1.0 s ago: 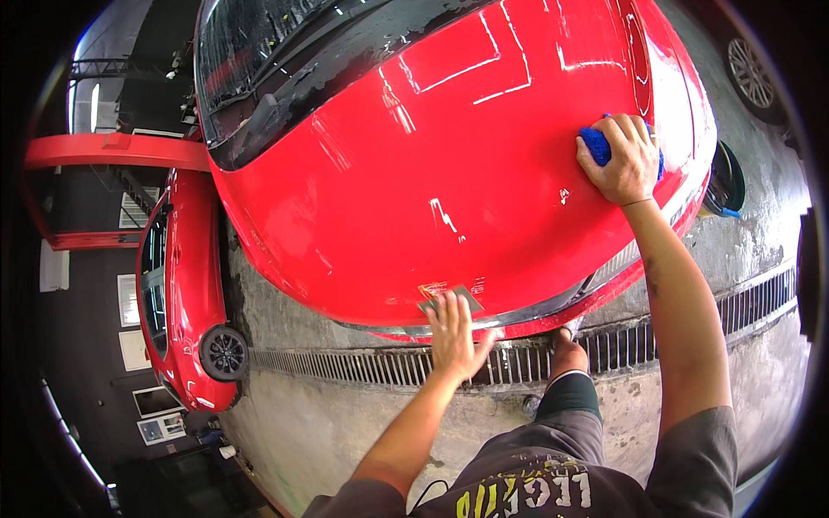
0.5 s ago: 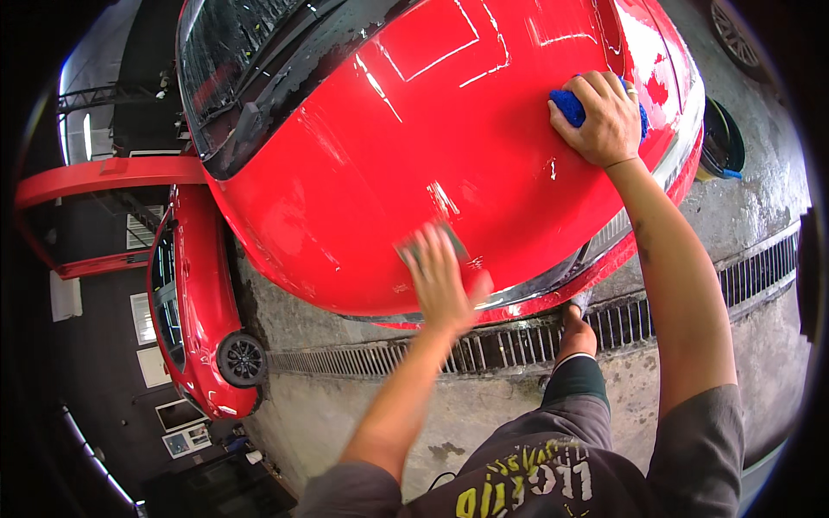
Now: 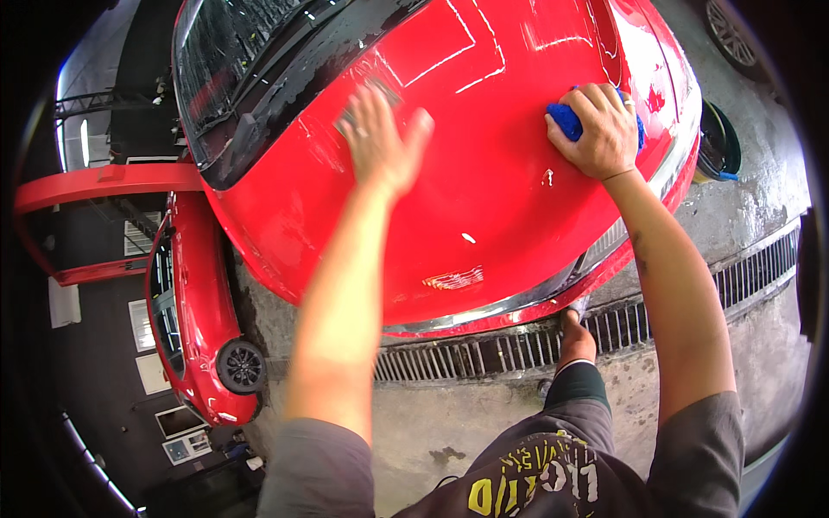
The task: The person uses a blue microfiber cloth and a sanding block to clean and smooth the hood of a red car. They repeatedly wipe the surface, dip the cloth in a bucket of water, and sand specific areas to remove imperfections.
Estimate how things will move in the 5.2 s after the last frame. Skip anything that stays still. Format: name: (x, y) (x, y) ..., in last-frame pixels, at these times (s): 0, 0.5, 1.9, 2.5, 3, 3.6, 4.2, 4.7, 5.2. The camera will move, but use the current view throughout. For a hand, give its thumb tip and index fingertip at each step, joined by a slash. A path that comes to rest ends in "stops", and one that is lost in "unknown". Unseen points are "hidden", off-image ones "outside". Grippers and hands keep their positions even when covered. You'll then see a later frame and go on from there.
blue microfiber cloth: (588, 122) (584, 123) (573, 84) (568, 89) (582, 82) (570, 82) (569, 81) (573, 80) (398, 181)
gray sanding block: (368, 113) (353, 104) (295, 161) (277, 177) (369, 255) (406, 292) (449, 304) (337, 195) (447, 291)
left hand: (430, 115)/(370, 87) (409, 101)/(349, 75) (324, 142)/(290, 143) (302, 172)/(272, 162) (414, 257)/(363, 239) (457, 308)/(406, 280) (501, 326)/(453, 293) (387, 184)/(333, 176) (491, 295)/(445, 279)
right hand: (552, 116)/(569, 105) (549, 119)/(565, 107) (558, 91)/(560, 74) (550, 94)/(553, 79) (562, 86)/(568, 71) (551, 86)/(556, 72) (546, 85)/(554, 71) (552, 93)/(552, 49) (396, 209)/(383, 189)

